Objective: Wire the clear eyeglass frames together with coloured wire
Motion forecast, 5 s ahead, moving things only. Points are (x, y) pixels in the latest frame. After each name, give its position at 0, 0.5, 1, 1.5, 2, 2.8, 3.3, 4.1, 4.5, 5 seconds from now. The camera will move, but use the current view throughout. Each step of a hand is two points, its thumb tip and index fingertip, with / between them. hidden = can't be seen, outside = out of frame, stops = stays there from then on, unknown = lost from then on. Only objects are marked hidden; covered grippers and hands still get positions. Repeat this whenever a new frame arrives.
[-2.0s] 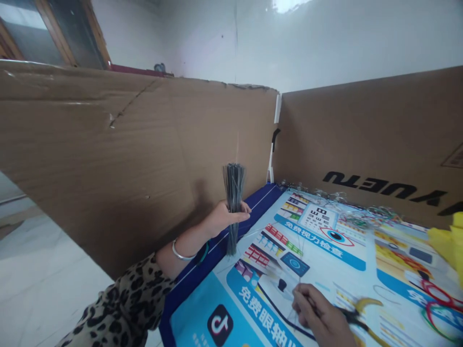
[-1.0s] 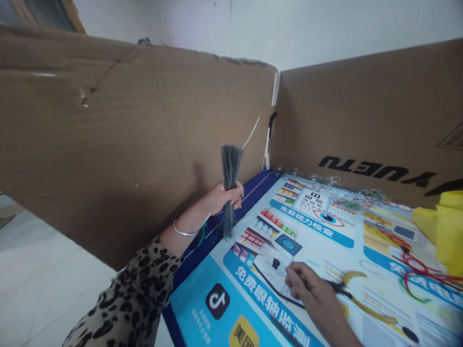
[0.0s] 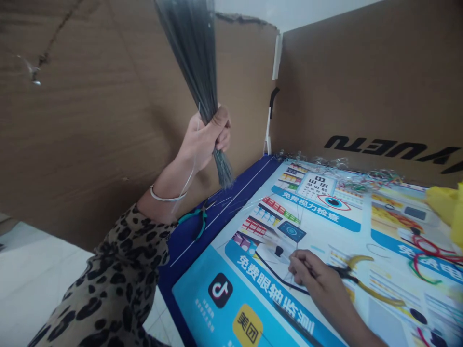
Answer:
bundle of grey metal wires: (208, 101) (253, 165) (259, 164) (244, 179) stops
few thin silver wire strands: (297, 245) (297, 246) (298, 246) (298, 245) (299, 245) (298, 244) (298, 244) (304, 245) (306, 250) (322, 251)
left hand: (229, 102)/(227, 124) (249, 177)/(245, 176) (253, 175)/(254, 172) (237, 179)/(239, 181) (221, 203)/(220, 206) (238, 208)/(233, 205) (232, 205)/(233, 206) (229, 209)/(229, 211) (256, 237)/(256, 239) (276, 256)/(278, 262)
right hand: (292, 258)/(292, 264) (294, 257)/(292, 265) (293, 259)/(292, 266) (291, 261)/(291, 265) (292, 261)/(292, 264) (292, 259)/(291, 265) (293, 259)/(293, 265) (297, 255)/(296, 263) (307, 255)/(304, 255) (322, 259)/(320, 252)

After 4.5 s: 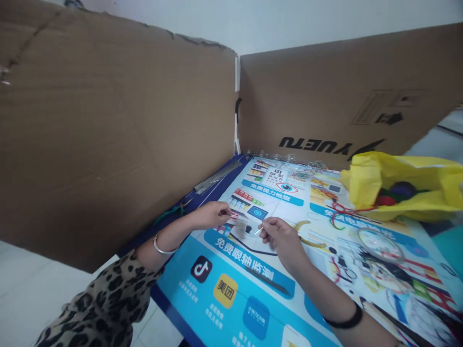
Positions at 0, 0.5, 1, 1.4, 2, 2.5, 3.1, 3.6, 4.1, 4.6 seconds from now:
few thin silver wire strands: (265, 220) (275, 217) (294, 209) (302, 209) (288, 217) (283, 219) stops
left hand: (229, 218)/(229, 220) (245, 230)/(247, 234) (246, 238)/(246, 239) (259, 275)/(260, 278) (237, 222)/(238, 224) (200, 197)/(200, 199) (211, 221)/(211, 222) (222, 225)/(221, 227) (225, 206)/(223, 205) (222, 205)/(222, 203)
right hand: (265, 223)/(264, 224) (274, 222)/(274, 219) (288, 212)/(288, 215) (296, 210)/(297, 213) (283, 218)/(283, 219) (278, 218)/(278, 221) stops

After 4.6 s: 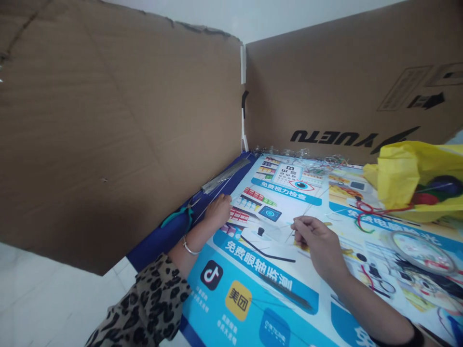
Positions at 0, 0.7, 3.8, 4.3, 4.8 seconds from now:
left hand: (231, 205)/(230, 203) (228, 206)/(229, 208) (201, 223)/(200, 221) (196, 223)/(194, 226) (194, 219)/(193, 222)

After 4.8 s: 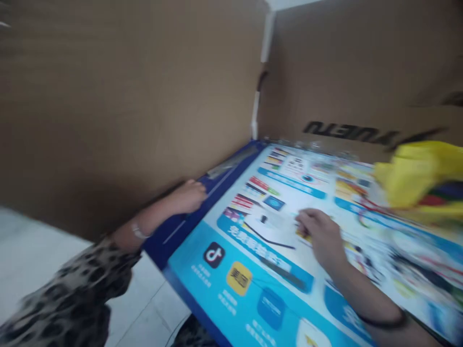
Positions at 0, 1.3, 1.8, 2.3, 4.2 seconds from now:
left hand: (198, 201)/(196, 204) (253, 223)/(250, 223) (200, 194)/(201, 191) (202, 180)/(204, 181) unknown

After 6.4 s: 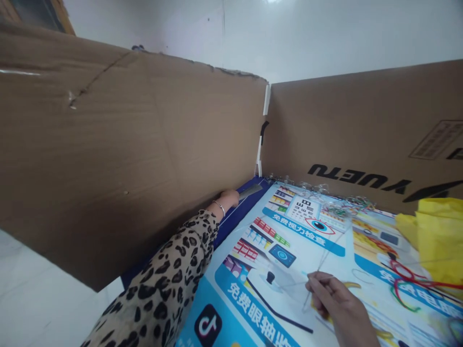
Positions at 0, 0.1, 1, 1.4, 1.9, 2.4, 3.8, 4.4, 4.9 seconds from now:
bundle of grey metal wires: (247, 193) (247, 193) (235, 153) (212, 147) (210, 188) (206, 163) (249, 191) (230, 208) (230, 208)
left hand: (241, 203)/(239, 199) (242, 204)/(239, 199) (231, 170)/(226, 174) (226, 169)/(218, 179) (226, 189)/(223, 195) (217, 140)/(218, 159) (243, 201)/(241, 197) (253, 193)/(248, 189) (264, 185)/(262, 183)

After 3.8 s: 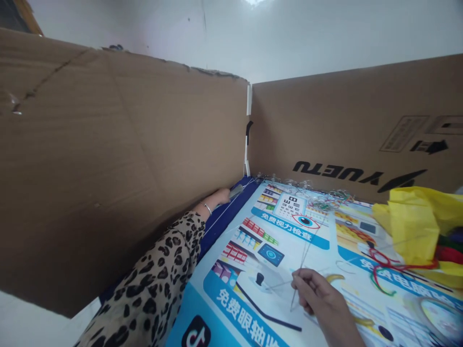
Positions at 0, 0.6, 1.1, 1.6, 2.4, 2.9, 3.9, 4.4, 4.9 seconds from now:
bundle of grey metal wires: (236, 192) (216, 211) stops
left hand: (232, 202)/(230, 198) (241, 193)/(236, 190) (252, 185)/(250, 182) (244, 137)/(244, 140) (221, 205)/(219, 206) (208, 237)/(212, 235) (330, 287)/(325, 286) outside outside

